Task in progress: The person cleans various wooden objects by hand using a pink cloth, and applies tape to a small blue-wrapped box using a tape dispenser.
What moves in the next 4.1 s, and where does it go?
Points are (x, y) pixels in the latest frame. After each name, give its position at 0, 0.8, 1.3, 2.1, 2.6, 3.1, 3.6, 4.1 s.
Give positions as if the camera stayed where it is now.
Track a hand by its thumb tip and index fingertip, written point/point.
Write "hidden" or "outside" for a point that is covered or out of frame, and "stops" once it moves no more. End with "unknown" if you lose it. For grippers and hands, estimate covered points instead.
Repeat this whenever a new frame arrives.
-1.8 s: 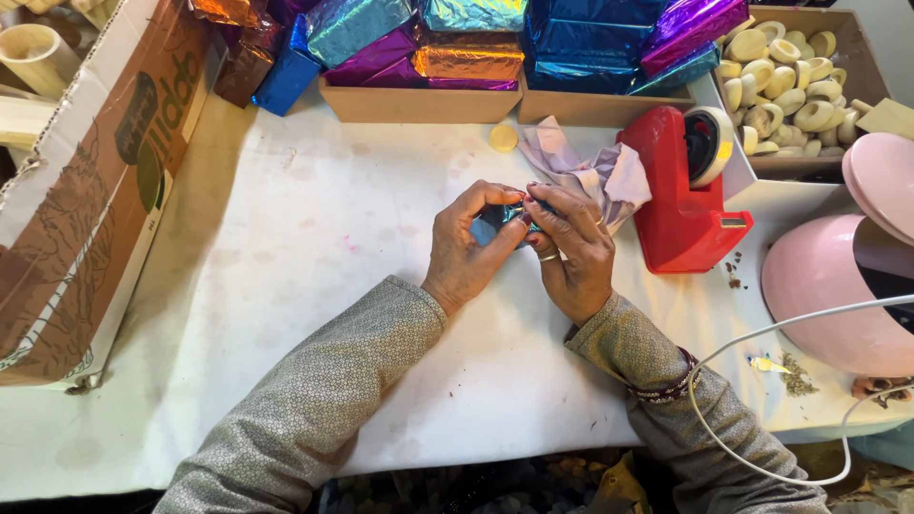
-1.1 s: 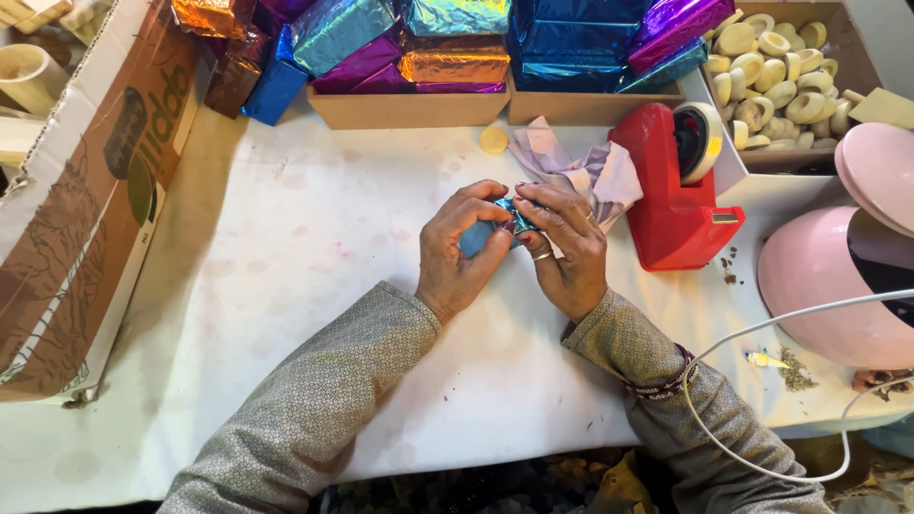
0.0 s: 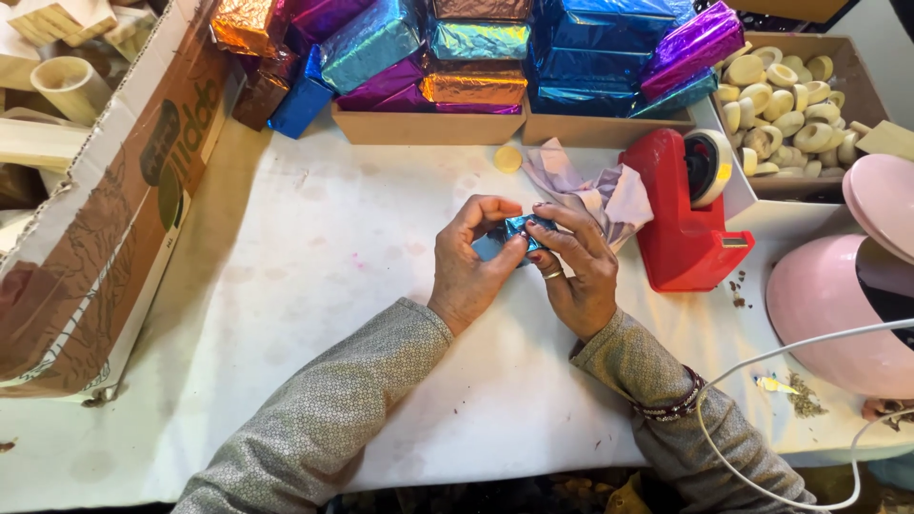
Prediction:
left hand: (519, 239)/(514, 213) (525, 248)/(525, 233) (519, 242)/(517, 229) (512, 235)/(508, 225) stops
right hand: (530, 250)/(531, 227) (543, 247)/(547, 226) (534, 245)/(542, 233) (583, 225)/(574, 218) (603, 229)/(603, 221) (550, 262)/(555, 251) (550, 265)/(556, 260) (594, 212)/(591, 212)

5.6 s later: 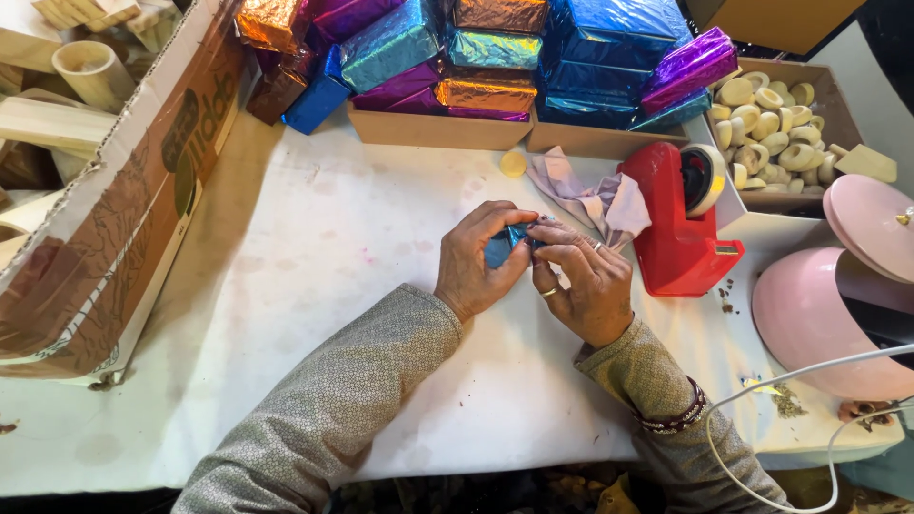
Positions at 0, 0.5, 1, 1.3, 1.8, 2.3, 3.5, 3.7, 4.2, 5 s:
small blue foil-wrapped box: (507, 244) (518, 233) (519, 229) (517, 226) (526, 230) (510, 220) (555, 219) (556, 229) (516, 163) outside
left hand: (522, 244)/(529, 215) (527, 237)/(528, 208) (538, 242)/(525, 198) (531, 238)/(523, 195) (534, 244)/(521, 211) (518, 212)/(523, 214) (543, 245)/(513, 172) (546, 264)/(533, 191) (512, 207)/(482, 145) (370, 35)/outside
right hand: (539, 254)/(547, 251) (537, 248)/(542, 242) (541, 250)/(539, 240) (542, 256)/(538, 241) (572, 244)/(571, 226) (561, 242)/(570, 209) (618, 213)/(587, 218) (614, 215)/(585, 215) (600, 218)/(571, 214) (540, 258)/(547, 221)

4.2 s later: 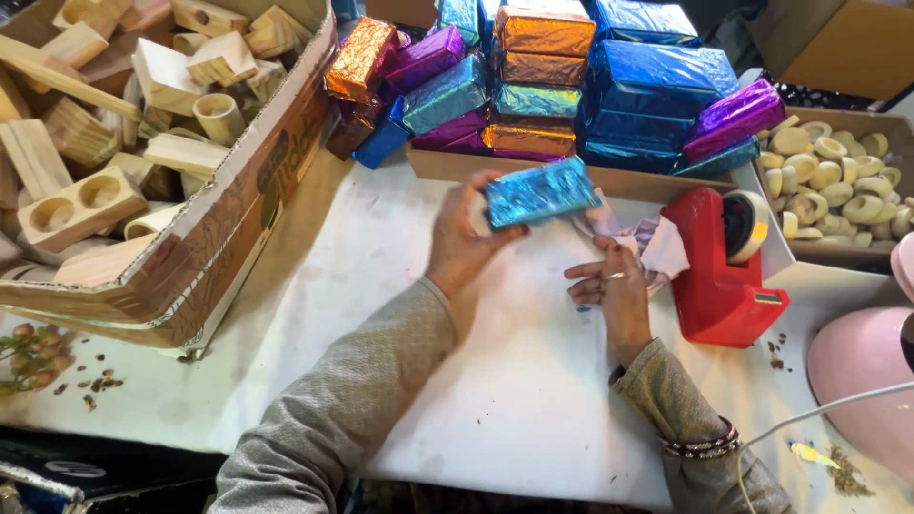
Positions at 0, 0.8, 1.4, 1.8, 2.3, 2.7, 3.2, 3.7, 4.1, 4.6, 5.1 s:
small blue foil-wrapped box: (540, 194) (429, 56) (408, 74) stops
pink cloth: (643, 241) (643, 241) (643, 241) (592, 222) (552, 276) (570, 273) (576, 275) (556, 289) (585, 295) (589, 304) (514, 266)
left hand: (526, 232)/(499, 176) (412, 88)/(401, 55) (529, 262)/(536, 226) (537, 268)/(536, 218) (547, 268)/(557, 258) (553, 275)/(554, 279) (557, 287)/(553, 282) (529, 280)/(526, 276) (544, 279)/(538, 274) (555, 311)/(548, 306) (491, 256)/(489, 222)
right hand: (617, 246)/(594, 243) (558, 282)/(567, 248) (609, 252)/(626, 228) (628, 258)/(614, 236) (525, 315)/(544, 246) (559, 287)/(552, 247) (561, 290)/(552, 251) (544, 291)/(534, 250) (614, 316)/(607, 287) (565, 309)/(562, 273) (491, 291)/(501, 249)

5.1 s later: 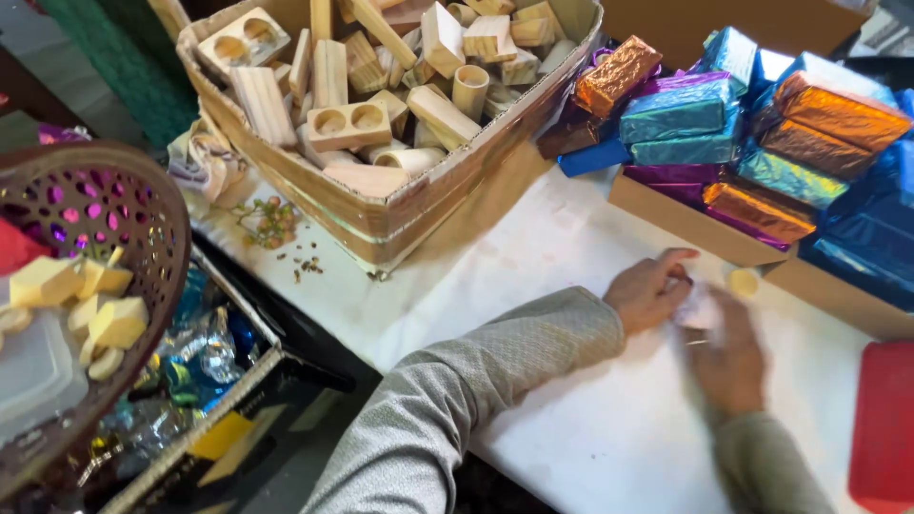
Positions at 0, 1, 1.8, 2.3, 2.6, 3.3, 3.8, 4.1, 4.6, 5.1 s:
pink cloth: (697, 308) (686, 322) (671, 319) (670, 314) (672, 311) (710, 308) (742, 317) (742, 322) (758, 323) (754, 328)
rectangular wooden block: hidden hidden hidden outside outside (556, 189) (714, 345) (673, 306) (717, 316) (716, 307)
left hand: (689, 292)/(697, 259) (395, 100)/(384, 84) (408, 88)/(371, 89) outside outside (734, 281)/(791, 271) (686, 375)/(739, 303) (662, 311)/(658, 265) (696, 349)/(718, 262) (697, 330)/(709, 270)
right hand: (681, 325)/(707, 289) (687, 329)/(679, 307) (673, 329)/(666, 303) (670, 326)/(665, 302) (670, 327)/(666, 303) (715, 309)/(711, 287) (747, 311)/(739, 289) (751, 312)/(751, 293) (742, 313)/(742, 294) (742, 316)/(743, 300)

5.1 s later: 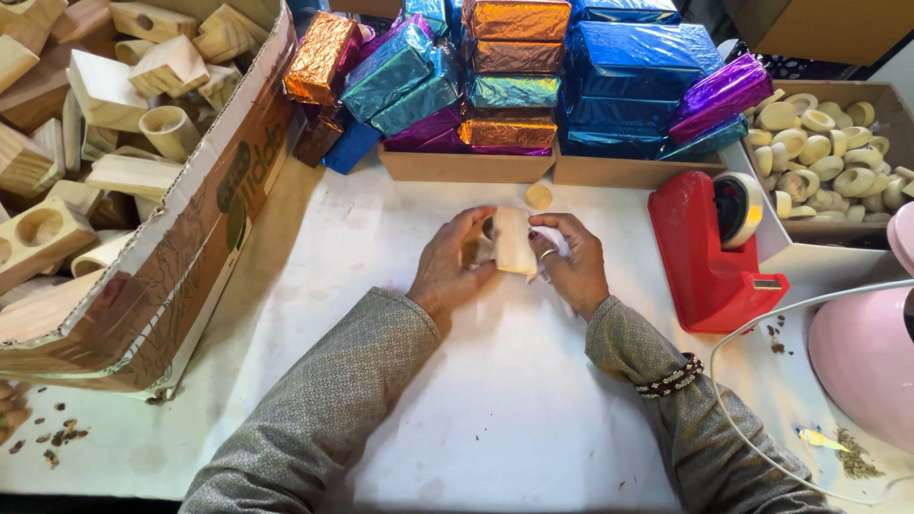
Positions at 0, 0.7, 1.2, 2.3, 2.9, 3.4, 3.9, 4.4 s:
pink cloth: (547, 246) (529, 242) (502, 261) (576, 224) (574, 223) (557, 227) (501, 259) (536, 230)
rectangular wooden block: (511, 241) (481, 228) (494, 277) (530, 258) (531, 257) (527, 258) (500, 280) (516, 265)
left hand: (503, 269)/(491, 211) (488, 256)/(454, 205) (510, 290)/(498, 235) (524, 275)/(501, 256) (525, 294)/(512, 253) (523, 293)/(514, 258) (510, 293)/(501, 273) (508, 272)/(495, 227)
right hand: (534, 239)/(530, 225) (522, 263)/(524, 228) (500, 269)/(494, 240) (577, 221)/(578, 207) (577, 218)/(572, 205) (555, 229)/(551, 217) (516, 282)/(491, 239) (545, 247)/(546, 219)

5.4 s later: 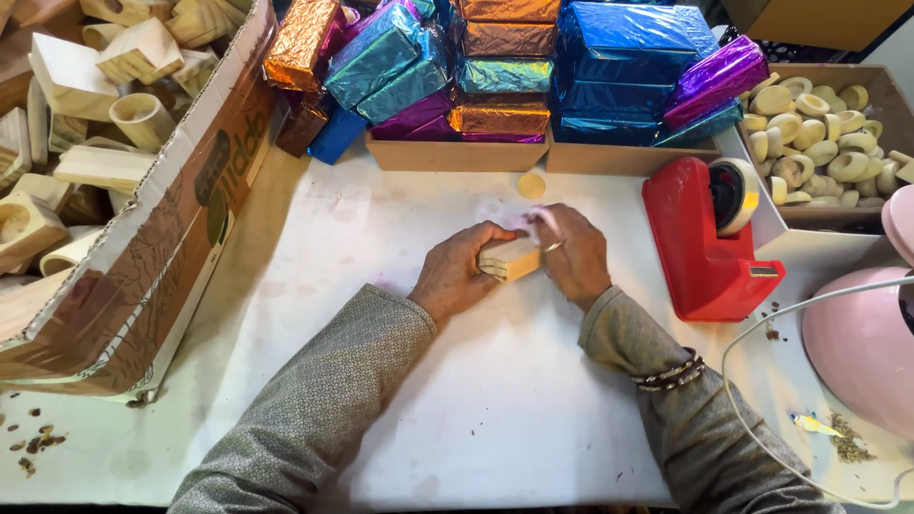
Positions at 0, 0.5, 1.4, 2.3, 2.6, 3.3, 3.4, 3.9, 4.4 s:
pink cloth: (538, 223) (495, 265) (519, 237) (540, 218) (554, 212) (562, 213) (523, 249) (569, 215) (525, 231)
rectangular wooden block: (511, 257) (495, 277) (500, 257) (513, 260) (519, 256) (515, 250) (500, 257) (526, 247) (509, 255)
left hand: (503, 279)/(508, 241) (518, 288)/(488, 258) (512, 286)/(496, 250) (515, 273)/(504, 226) (520, 303)/(507, 235) (519, 279)/(500, 230) (519, 275)/(498, 238) (521, 285)/(502, 242) (513, 283)/(497, 251)
right hand: (539, 224)/(531, 214) (487, 280)/(483, 241) (515, 248)/(512, 225) (529, 223)/(536, 211) (562, 209)/(560, 206) (558, 216)/(563, 197) (527, 233)/(538, 219) (568, 200)/(556, 197) (521, 241)/(518, 224)

